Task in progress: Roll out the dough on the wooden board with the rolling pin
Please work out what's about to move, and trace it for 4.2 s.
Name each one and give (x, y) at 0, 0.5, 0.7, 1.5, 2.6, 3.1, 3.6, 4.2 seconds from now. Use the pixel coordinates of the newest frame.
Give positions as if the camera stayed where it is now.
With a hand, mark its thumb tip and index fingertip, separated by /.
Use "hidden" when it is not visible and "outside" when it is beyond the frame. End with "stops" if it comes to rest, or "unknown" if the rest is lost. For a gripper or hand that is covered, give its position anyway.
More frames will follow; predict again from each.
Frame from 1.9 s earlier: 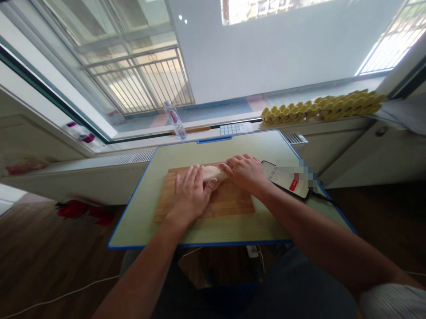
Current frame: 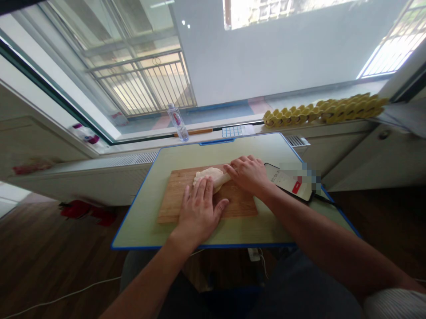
wooden rolling pin: (218, 183) (219, 172) (218, 169) (216, 175) (217, 166) (217, 171) (216, 177) (216, 172)
left hand: (225, 199)/(212, 178) (214, 168)/(209, 162) (213, 159)/(212, 157) (214, 175)/(206, 163) (215, 155)/(211, 151) (216, 170)/(209, 159) (221, 187)/(212, 170) (219, 174)/(208, 161)

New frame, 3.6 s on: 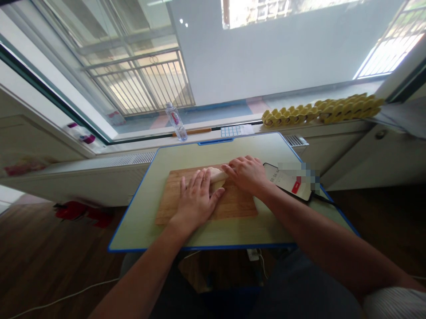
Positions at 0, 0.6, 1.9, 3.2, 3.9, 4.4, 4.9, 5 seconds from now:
wooden rolling pin: (216, 178) (216, 173) (216, 170) (215, 169) (216, 172) (216, 180) (216, 170) (217, 168)
left hand: (221, 188)/(211, 170) (218, 175)/(208, 161) (218, 170)/(208, 160) (217, 168)/(209, 161) (217, 173)/(209, 162) (224, 200)/(212, 177) (216, 169)/(208, 161) (215, 164)/(209, 160)

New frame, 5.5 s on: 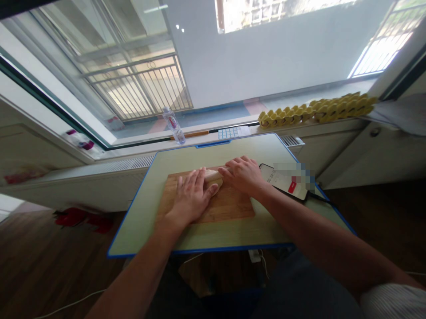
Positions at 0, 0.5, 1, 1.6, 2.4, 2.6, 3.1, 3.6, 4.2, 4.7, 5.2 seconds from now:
wooden rolling pin: (212, 177) (212, 177) (215, 168) (213, 178) (210, 172) (209, 173) (204, 184) (207, 181) (210, 177) (210, 184) (212, 180)
left hand: (215, 185)/(204, 170) (214, 180)/(204, 168) (212, 161)/(211, 160) (215, 189)/(204, 171) (200, 168)/(205, 164) (198, 172)/(206, 170) (201, 184)/(204, 184) (202, 178)/(205, 177) (200, 169)/(203, 166) (205, 191)/(201, 177) (203, 176)/(203, 172)
right hand: (220, 169)/(227, 170) (221, 168)/(227, 169) (221, 169)/(228, 166) (221, 168)/(227, 169) (221, 173)/(224, 168) (219, 175)/(223, 169) (217, 180)/(221, 180) (217, 177)/(220, 178) (222, 171)/(226, 168) (220, 174)/(225, 169) (222, 169)/(227, 173)

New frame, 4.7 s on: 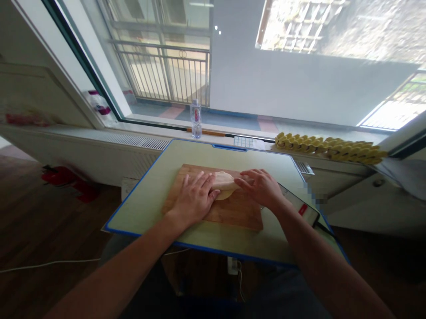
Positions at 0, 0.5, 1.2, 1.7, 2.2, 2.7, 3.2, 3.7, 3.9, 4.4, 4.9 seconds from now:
left hand: (220, 191)/(217, 176) (220, 176)/(217, 172) (221, 168)/(220, 161) (223, 189)/(222, 177) (220, 172)/(221, 166) (223, 179)/(223, 171) (224, 176)/(223, 169) (227, 169)/(226, 164) (227, 173)/(229, 168) (230, 176)/(228, 170) (235, 195)/(230, 177)
right hand: (237, 179)/(240, 175) (240, 175)/(241, 180) (242, 174)/(243, 176) (240, 176)/(242, 177) (243, 174)/(243, 176) (241, 176)/(242, 177) (243, 176)/(243, 177) (246, 174)/(244, 177) (245, 175)/(244, 177) (242, 177)/(243, 177) (242, 178)/(243, 175)

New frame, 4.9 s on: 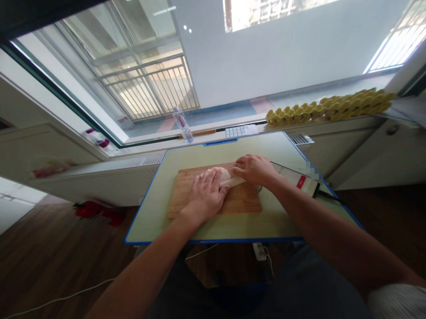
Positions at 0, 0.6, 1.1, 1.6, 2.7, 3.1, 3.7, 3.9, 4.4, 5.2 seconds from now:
wooden rolling pin: (225, 183) (224, 176) (225, 177) (228, 182) (228, 184) (226, 176) (223, 174) (223, 176) (227, 179) (227, 179)
left hand: (228, 186)/(222, 170) (224, 167)/(222, 160) (224, 168)/(223, 162) (234, 188)/(228, 173) (232, 188)/(227, 172) (225, 168)/(222, 163) (217, 165)/(220, 160) (219, 170)/(221, 163) (224, 173)/(223, 166) (225, 173)/(223, 166)

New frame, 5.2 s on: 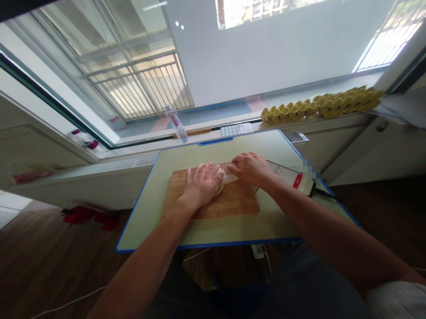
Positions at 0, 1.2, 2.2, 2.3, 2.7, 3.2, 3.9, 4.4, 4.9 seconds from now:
left hand: (221, 174)/(218, 167) (221, 171)/(219, 166) (220, 167)/(219, 162) (221, 169)/(220, 164) (229, 185)/(224, 170) (223, 167)/(222, 162) (228, 177)/(224, 167) (227, 170)/(223, 164) (220, 166)/(220, 163)

